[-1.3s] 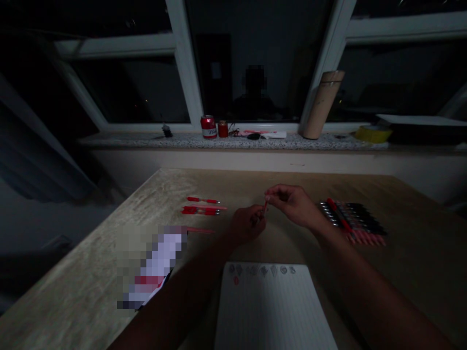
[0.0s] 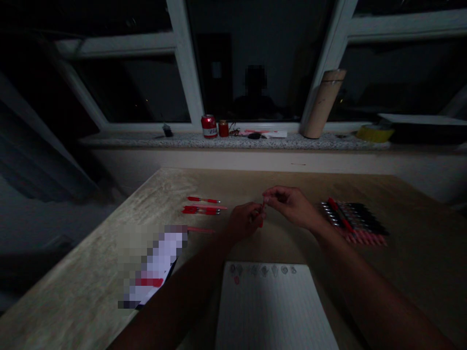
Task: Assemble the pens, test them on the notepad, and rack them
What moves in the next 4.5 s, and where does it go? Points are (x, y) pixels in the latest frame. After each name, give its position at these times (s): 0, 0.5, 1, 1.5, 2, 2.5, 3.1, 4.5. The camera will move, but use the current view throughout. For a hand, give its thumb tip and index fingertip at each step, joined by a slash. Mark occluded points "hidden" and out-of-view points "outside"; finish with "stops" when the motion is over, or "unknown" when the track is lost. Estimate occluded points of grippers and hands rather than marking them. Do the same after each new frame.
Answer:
red pen with clear barrel: (262, 215) (261, 212) (261, 213) (262, 214) (263, 213) (263, 212) (263, 210) (244, 203)
red pen grip sleeve: hidden hidden hidden (273, 186) (272, 185) (269, 190) (268, 192) (245, 194)
left hand: (265, 216)/(263, 216) (263, 215)/(261, 213) (263, 215)/(262, 213) (264, 217)/(264, 215) (265, 219)/(264, 217) (265, 218)/(263, 218) (264, 217)/(263, 216) (247, 206)/(247, 202)
right hand: (266, 200)/(264, 200) (265, 210)/(263, 211) (267, 215)/(261, 215) (273, 192)/(272, 186) (274, 190)/(274, 184) (270, 196)/(269, 190) (270, 196)/(269, 192) (257, 211)/(253, 214)

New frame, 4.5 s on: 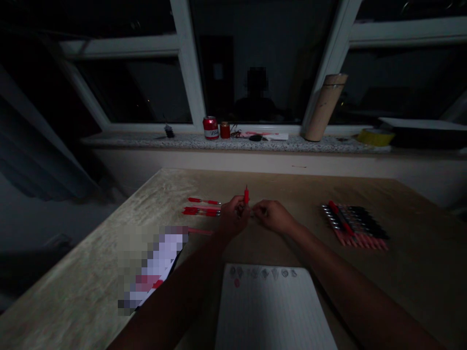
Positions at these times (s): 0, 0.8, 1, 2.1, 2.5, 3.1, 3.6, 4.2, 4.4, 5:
red pen with clear barrel: (245, 205) (246, 205) (246, 205) (259, 212) (259, 210) (258, 211) (246, 203) (250, 205) (252, 206) (259, 210)
red pen grip sleeve: (247, 196) (248, 197) (248, 197) (263, 205) (263, 204) (261, 206) (248, 195) (252, 198) (254, 200) (262, 206)
left hand: (249, 208)/(249, 204) (249, 209)/(249, 205) (250, 209)/(249, 205) (260, 220)/(262, 214) (259, 219)/(261, 213) (259, 218)/(261, 212) (249, 208)/(249, 203) (252, 211)/(252, 206) (254, 213)/(254, 207) (260, 220)/(262, 213)
right hand: (258, 213)/(254, 216) (254, 213)/(253, 215) (254, 215)/(253, 217) (268, 192)/(268, 188) (266, 196)/(266, 192) (263, 201)/(263, 197) (260, 204)/(259, 205) (255, 218)/(255, 222) (259, 210)/(257, 212) (270, 190)/(268, 189)

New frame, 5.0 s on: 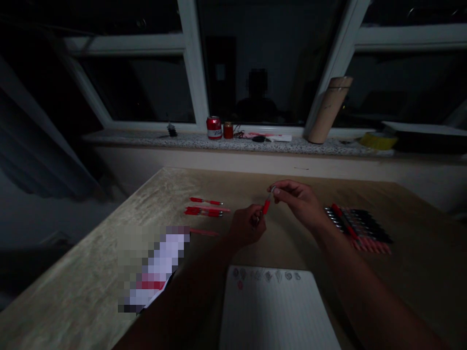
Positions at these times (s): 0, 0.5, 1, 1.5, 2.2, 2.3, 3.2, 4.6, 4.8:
red pen with clear barrel: (263, 212) (263, 213) (263, 211) (265, 210) (267, 210) (267, 210) (268, 222) stops
silver pen tip cone: (273, 191) (271, 193) (269, 197) (271, 197) (282, 201) (283, 204) hidden hidden hidden
left hand: (263, 221)/(265, 215) (264, 222)/(265, 214) (264, 219)/(266, 212) (267, 218)/(269, 209) (264, 216)/(267, 203) (264, 216)/(267, 205) (263, 225)/(268, 217) (264, 222)/(266, 221) (264, 223)/(266, 222)
right hand: (275, 192)/(273, 190) (273, 196)/(272, 193) (271, 200)/(268, 196) (273, 199)/(270, 198) (282, 204)/(280, 204) (283, 207)/(283, 209) (282, 216)/(290, 233) stops

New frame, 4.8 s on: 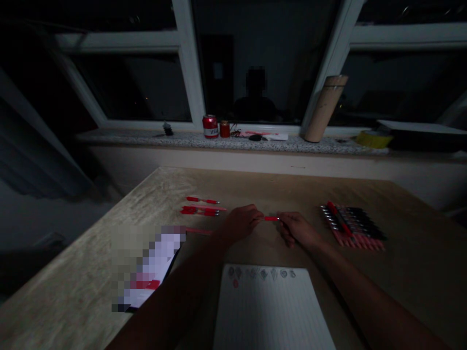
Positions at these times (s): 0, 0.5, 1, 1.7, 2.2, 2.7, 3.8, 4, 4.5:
red pen with clear barrel: (264, 219) (266, 217) (266, 218) (267, 218) (267, 218) (266, 209) (265, 212) (261, 209) (272, 207)
left hand: (260, 221)/(262, 220) (262, 222)/(263, 219) (263, 222)/(262, 219) (265, 222)/(263, 218) (265, 222)/(264, 219) (266, 215)/(266, 214) (268, 217)/(266, 213) (265, 213)/(262, 210) (258, 207)/(256, 205)
right hand: (276, 213)/(284, 229) (277, 211)/(286, 228) (277, 211)/(286, 227) (279, 210)/(287, 228) (279, 210)/(287, 227) (279, 212)/(279, 225) (267, 228)/(265, 226) (269, 224)/(269, 223) (288, 209)/(288, 208)

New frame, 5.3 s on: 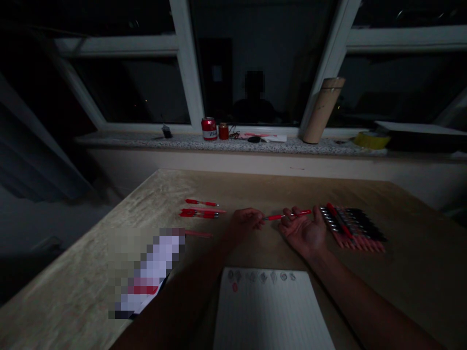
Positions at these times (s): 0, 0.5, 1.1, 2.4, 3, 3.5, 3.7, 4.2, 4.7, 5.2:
left hand: (263, 215)/(264, 218) (257, 208)/(264, 218) (254, 206)/(265, 218) (266, 221)/(265, 219) (256, 209)/(263, 218) (257, 209)/(263, 219) (257, 209)/(262, 219) (261, 213)/(262, 222) (259, 221)/(259, 221) (259, 228)/(255, 228)

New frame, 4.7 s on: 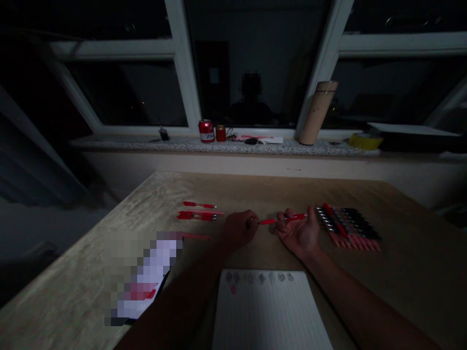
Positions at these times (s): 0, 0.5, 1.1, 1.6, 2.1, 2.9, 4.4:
red pen with clear barrel: (282, 220) (281, 219) (275, 209) (265, 223) (263, 228) (264, 227) (278, 214)
left hand: (256, 222)/(256, 222) (256, 229)/(253, 229) (265, 224)/(262, 230) (258, 210)/(254, 200) (262, 216)/(258, 202) (263, 217)/(259, 204) (276, 202)/(271, 191)
right hand: (312, 205)/(295, 218) (312, 206)/(294, 218) (278, 212)/(274, 210) (265, 226)/(264, 234) (263, 232)/(264, 241) (264, 232)/(264, 240) (281, 232)/(280, 231)

